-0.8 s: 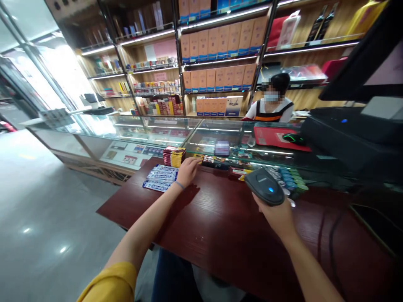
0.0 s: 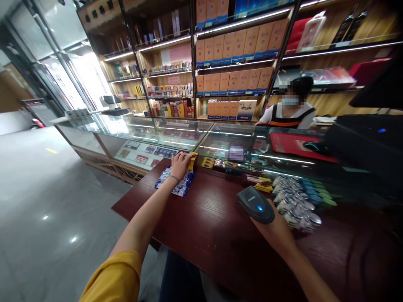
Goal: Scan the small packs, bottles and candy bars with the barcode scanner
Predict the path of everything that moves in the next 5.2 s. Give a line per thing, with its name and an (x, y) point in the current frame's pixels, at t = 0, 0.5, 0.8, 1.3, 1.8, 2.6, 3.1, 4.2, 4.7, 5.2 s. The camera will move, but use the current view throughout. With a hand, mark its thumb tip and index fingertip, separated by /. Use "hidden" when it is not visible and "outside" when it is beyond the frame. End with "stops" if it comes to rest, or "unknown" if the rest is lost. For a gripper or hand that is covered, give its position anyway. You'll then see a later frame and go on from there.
gray barcode scanner: (256, 205) (260, 204) (261, 204) (247, 208) (253, 203) (319, 200) (331, 200) hidden hidden hidden
red and yellow small pack: hidden (197, 158) (213, 169) (211, 171) (214, 171) (250, 179) (262, 182) stops
left hand: (188, 162)/(192, 156) (196, 161)/(195, 158) (211, 170)/(208, 168) (209, 175)/(207, 171) (215, 176)/(210, 172) (248, 187)/(255, 184) (263, 189)/(271, 190) (213, 171)/(216, 162) (193, 165)/(196, 156) (191, 160)/(195, 155)
right hand: (251, 213)/(255, 205) (254, 211)/(259, 201) (255, 210)/(261, 198) (249, 217)/(251, 210) (252, 213)/(256, 204) (300, 198)/(309, 196) (308, 200)/(310, 194) unknown

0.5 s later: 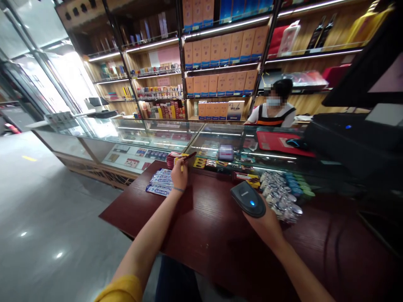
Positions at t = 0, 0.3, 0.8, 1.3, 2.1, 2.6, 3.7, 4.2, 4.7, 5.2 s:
gray barcode scanner: (248, 200) (249, 199) (236, 205) (242, 200) (298, 191) (308, 191) hidden hidden hidden (246, 200)
red and yellow small pack: (188, 159) (203, 169) (202, 171) (205, 171) (239, 176) (250, 178) stops
red and yellow small pack: hidden hidden hidden hidden hidden hidden hidden hidden (183, 157) (199, 171)
left hand: (186, 162)/(186, 159) (201, 170)/(198, 168) (200, 174)/(198, 171) (206, 175)/(201, 172) (238, 184)/(244, 181) (252, 185)/(259, 185) (204, 171)/(206, 162) (184, 166)/(187, 156) (181, 161)/(185, 155) (195, 172)/(194, 170)
right hand: (243, 206)/(247, 197) (243, 205)/(249, 194) (238, 213)/(240, 206) (241, 209)/(244, 200) (282, 191)/(291, 189) (289, 192)/(291, 186) unknown

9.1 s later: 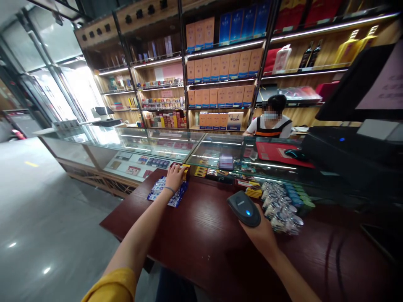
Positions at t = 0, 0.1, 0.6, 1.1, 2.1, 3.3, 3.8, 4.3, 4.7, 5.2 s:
gray barcode scanner: (244, 209) (245, 209) (249, 211) (234, 215) (264, 203) (308, 206) (275, 207) (240, 211) (234, 212) (236, 208)
red and yellow small pack: hidden hidden (196, 176) (199, 180) (225, 179) (254, 183) (249, 183) stops
red and yellow small pack: hidden hidden hidden hidden hidden hidden hidden hidden (184, 163) (204, 179)
left hand: (182, 174)/(186, 168) (183, 174)/(186, 170) (192, 176)/(191, 174) (194, 181)/(196, 178) (222, 186)/(223, 181) (253, 198)/(260, 188) (202, 176)/(205, 172) (182, 174)/(186, 167) (184, 171)/(185, 166) (200, 183)/(200, 182)
right hand: (241, 217)/(244, 206) (240, 216)/(245, 206) (245, 217)/(250, 205) (237, 225)/(237, 211) (256, 209)/(264, 202) (285, 201)/(296, 203) (257, 210)/(265, 205) (237, 218)/(240, 211) (236, 219)/(237, 208) (240, 221)/(241, 205)

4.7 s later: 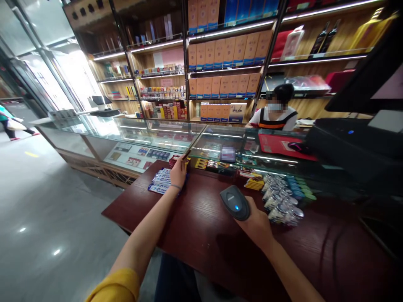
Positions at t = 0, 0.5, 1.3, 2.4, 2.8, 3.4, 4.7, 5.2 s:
gray barcode scanner: (235, 203) (237, 200) (234, 202) (299, 194) (305, 194) (292, 193) (253, 199) (251, 199)
red and yellow small pack: (185, 154) (205, 171) (205, 171) (255, 174) stops
red and yellow small pack: hidden hidden hidden hidden hidden hidden (185, 160) (203, 171)
left hand: (185, 162)/(186, 157) (201, 175)/(201, 174) (202, 176)/(201, 174) (254, 182)/(259, 181) (256, 187)/(262, 180) (247, 186)/(254, 175) (185, 163)/(187, 159) (197, 171)/(196, 171)
right hand: (237, 210)/(238, 200) (240, 211)/(242, 197) (238, 214)/(236, 203) (284, 196)/(284, 198) (287, 195)/(288, 204) (278, 195)/(276, 197) (247, 205)/(251, 195) (246, 206)/(250, 196)

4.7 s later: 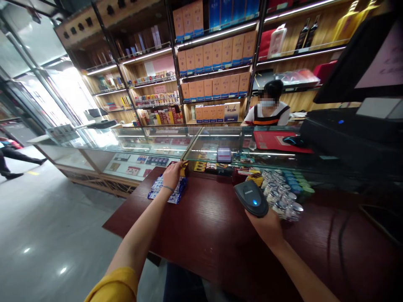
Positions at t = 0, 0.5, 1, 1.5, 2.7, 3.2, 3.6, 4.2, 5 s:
gray barcode scanner: (251, 198) (249, 198) (231, 206) (235, 202) hidden hidden hidden (250, 197) (244, 201)
red and yellow small pack: (182, 164) (200, 175) (200, 177) (201, 176) (252, 173) stops
left hand: (182, 168)/(183, 164) (194, 175)/(194, 174) (192, 178)/(196, 175) (200, 179)/(196, 175) (248, 182)/(257, 179) (251, 181)/(258, 175) (242, 184)/(247, 171) (178, 174)/(179, 164) (180, 170)/(183, 166)
right hand: (246, 205)/(249, 194) (244, 206)/(248, 195) (236, 217)/(236, 208) (239, 214)/(239, 202) unknown

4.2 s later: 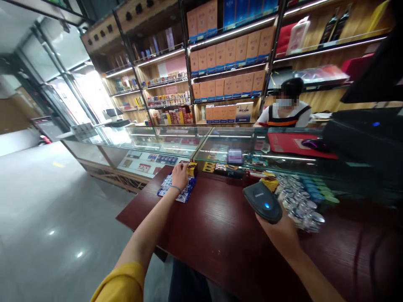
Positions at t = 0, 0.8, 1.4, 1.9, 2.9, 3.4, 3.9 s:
gray barcode scanner: (263, 202) (257, 205) (253, 203) (245, 210) (291, 193) (307, 193) (324, 193)
red and yellow small pack: hidden (191, 166) (207, 174) (215, 173) (236, 173) (270, 174) (271, 174)
left hand: (188, 174)/(188, 163) (189, 170)/(192, 166) (201, 174)/(202, 172) unknown
right hand: (256, 210)/(262, 202) (253, 212)/(258, 206) (254, 214)/(258, 200) (249, 221)/(249, 211) (281, 201)/(291, 192) unknown

